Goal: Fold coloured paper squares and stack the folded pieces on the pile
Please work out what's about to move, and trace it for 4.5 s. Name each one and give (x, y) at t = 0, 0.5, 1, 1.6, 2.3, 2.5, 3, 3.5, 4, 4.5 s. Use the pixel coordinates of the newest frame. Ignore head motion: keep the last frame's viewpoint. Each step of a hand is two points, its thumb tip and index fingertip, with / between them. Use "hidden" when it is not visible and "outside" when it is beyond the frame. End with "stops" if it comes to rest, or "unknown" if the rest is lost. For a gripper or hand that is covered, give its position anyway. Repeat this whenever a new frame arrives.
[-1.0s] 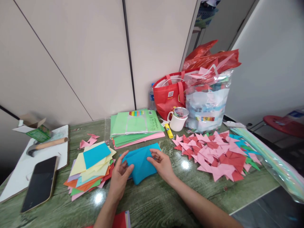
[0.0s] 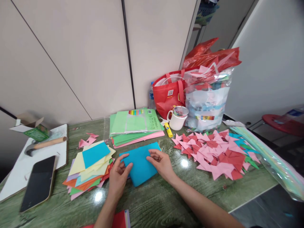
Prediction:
left hand: (133, 164)/(129, 155) (133, 165)/(130, 155) (133, 164)/(130, 156) (134, 165)/(129, 154) (139, 168)/(139, 163) (139, 169)/(139, 163) (139, 169)/(139, 162) (139, 169)/(138, 163) (139, 170)/(138, 166) (138, 169)/(138, 168)

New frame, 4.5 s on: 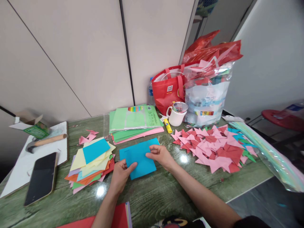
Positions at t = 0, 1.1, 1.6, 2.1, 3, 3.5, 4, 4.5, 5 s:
blue paper sheet: (141, 162) (142, 160) (144, 165) (149, 184) (152, 173) (136, 146) (93, 153) (94, 148) (94, 148)
blue paper sheet: (152, 142) (152, 142) (152, 142) (152, 142) (152, 142) (152, 142) (152, 142) (152, 142) (134, 156)
left hand: (137, 164)/(137, 163) (133, 160)/(134, 169) (138, 164)/(134, 175) (146, 174)/(134, 180) (145, 170)/(142, 180) (126, 156)/(130, 161) (100, 159)/(105, 156) (141, 168)/(144, 174) (132, 159)/(135, 157)
right hand: (146, 156)/(149, 153) (146, 159)/(160, 156) (146, 158)/(147, 142) (142, 172)/(140, 172) (147, 155)/(148, 157) (158, 140)/(154, 138) (143, 171)/(138, 154) (143, 163)/(142, 164) (143, 164)/(141, 164)

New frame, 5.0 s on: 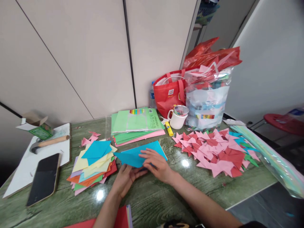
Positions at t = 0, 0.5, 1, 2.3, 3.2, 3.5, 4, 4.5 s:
blue paper sheet: (136, 158) (139, 174) (140, 169) (140, 168) (141, 168) (142, 167) (142, 166) (141, 164)
left hand: (134, 161)/(137, 159) (135, 160)/(131, 150) (130, 158)/(126, 155) (135, 161)/(130, 155) (137, 162)/(131, 152) (141, 168)/(139, 162) (140, 168)/(140, 166) (139, 166)/(139, 164)
right hand: (145, 166)/(143, 167) (143, 175)/(138, 173) (144, 163)/(146, 155) (146, 159)/(148, 157) (147, 160)/(151, 157) (148, 159)/(151, 156) (148, 159)/(151, 155) (148, 165)/(153, 160)

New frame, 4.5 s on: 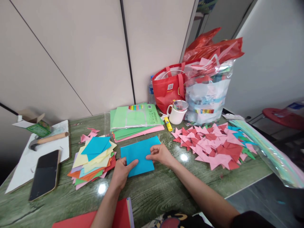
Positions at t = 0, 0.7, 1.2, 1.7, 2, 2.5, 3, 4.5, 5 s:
blue paper sheet: (140, 159) (142, 157) (142, 157) (147, 169) (154, 184) (152, 183) (151, 178) (91, 151) (91, 151)
blue paper sheet: (152, 141) (152, 141) (152, 141) (152, 141) (152, 141) (152, 141) (152, 141) (152, 141) (137, 149)
left hand: (138, 161)/(138, 159) (134, 158)/(134, 163) unknown
right hand: (146, 160)/(152, 155) (148, 157)/(155, 154) (149, 158)/(155, 153) (147, 158)/(146, 140) (144, 172)/(140, 169) (146, 165)/(142, 167) (146, 159)/(145, 157) (143, 164)/(140, 156) (146, 155)/(142, 154)

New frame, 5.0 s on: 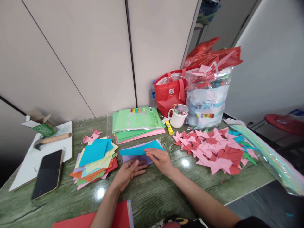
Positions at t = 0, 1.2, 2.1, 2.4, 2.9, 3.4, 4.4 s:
blue paper sheet: (139, 150) (141, 157) stops
left hand: (140, 162)/(144, 159) (136, 157)/(134, 149) (136, 158)/(134, 153) stops
right hand: (148, 156)/(144, 155) (147, 155)/(152, 152) (147, 155)/(148, 153) (147, 155)/(146, 152) (147, 155)/(149, 152) (147, 154)/(150, 147) (147, 156)/(148, 153)

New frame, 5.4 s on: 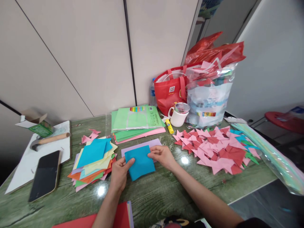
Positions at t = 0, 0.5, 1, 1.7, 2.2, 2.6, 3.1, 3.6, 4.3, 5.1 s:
blue paper sheet: (140, 162) (140, 163) (142, 158) (144, 155) (142, 158) (141, 159) (142, 159) (148, 176) (150, 177) (115, 139)
left hand: (135, 159)/(136, 156) (129, 157)/(130, 160) (136, 160)/(139, 162) (139, 161)/(142, 161) (134, 158)/(138, 159) (133, 158)/(134, 163) (133, 157)/(136, 161) (142, 167)/(137, 177) (144, 166)/(134, 174) (112, 153)/(112, 160)
right hand: (148, 157)/(149, 153) (147, 156)/(149, 153) (150, 152)/(151, 149) (153, 150)/(153, 146) (150, 152)/(151, 149) (149, 153)/(150, 149) (150, 153)/(151, 150) (148, 159)/(146, 148) (149, 159)/(147, 159) (149, 155)/(146, 149)

